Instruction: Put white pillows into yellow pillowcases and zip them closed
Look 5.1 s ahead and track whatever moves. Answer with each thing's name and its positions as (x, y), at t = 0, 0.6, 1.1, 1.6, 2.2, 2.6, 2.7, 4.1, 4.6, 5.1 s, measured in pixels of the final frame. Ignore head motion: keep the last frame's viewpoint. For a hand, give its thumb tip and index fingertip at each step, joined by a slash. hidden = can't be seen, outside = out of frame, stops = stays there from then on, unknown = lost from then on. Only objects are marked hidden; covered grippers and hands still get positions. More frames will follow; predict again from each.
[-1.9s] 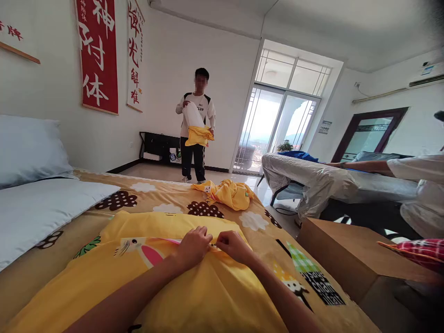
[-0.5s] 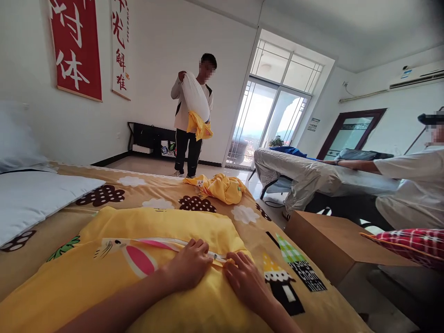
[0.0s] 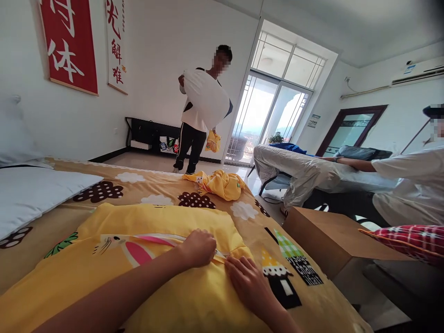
left hand: (213, 250)/(208, 254) (209, 253)/(208, 249) (210, 244)/(207, 244) (211, 245)/(210, 249) (209, 247)/(210, 251) (207, 248)/(210, 249) (207, 248)/(210, 248) (147, 237)/(150, 234) (115, 240)/(110, 246) (156, 232)/(160, 218)
right hand: (232, 271)/(223, 267) (227, 258)/(220, 257) (230, 254)/(228, 257) (211, 246)/(214, 256) (218, 253)/(217, 257) (222, 249)/(222, 255) (224, 249)/(224, 255) (230, 250)/(227, 250) (228, 250)/(226, 249) (181, 236)/(184, 222)

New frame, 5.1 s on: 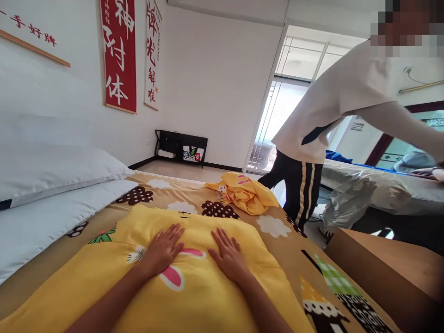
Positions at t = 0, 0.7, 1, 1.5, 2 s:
pillow in yellow bunny pillowcase: (187, 276) (193, 261) (193, 261) (188, 246) (197, 251)
left hand: (184, 236)/(186, 223) (108, 225)/(106, 213) (164, 188)/(162, 175) (134, 216)/(130, 211) unknown
right hand: (207, 243)/(209, 229) (278, 263)/(281, 251) (247, 213)/(251, 204) (251, 234)/(249, 231) (269, 229)/(267, 234)

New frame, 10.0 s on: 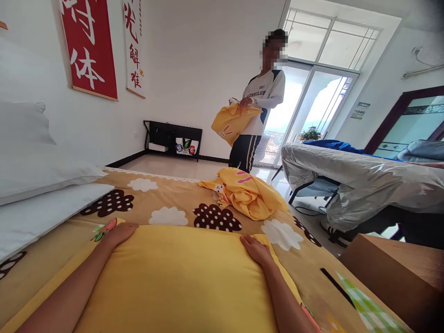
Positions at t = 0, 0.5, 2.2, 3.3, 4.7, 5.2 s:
pillow in yellow bunny pillowcase: (189, 282) (185, 278) outside outside outside (198, 326)
right hand: (242, 236)/(241, 238) (275, 242)/(273, 248) outside/(326, 318) (226, 219)/(231, 201) unknown

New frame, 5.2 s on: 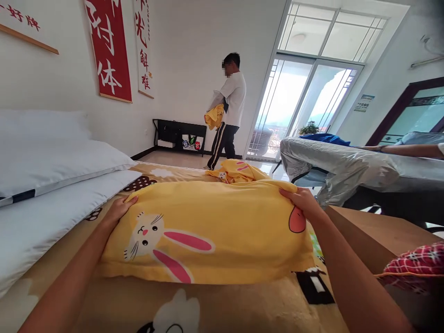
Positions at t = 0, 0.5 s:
pillow in yellow bunny pillowcase: (212, 231) (208, 255)
left hand: (139, 195)/(138, 198) (141, 220)/(136, 223)

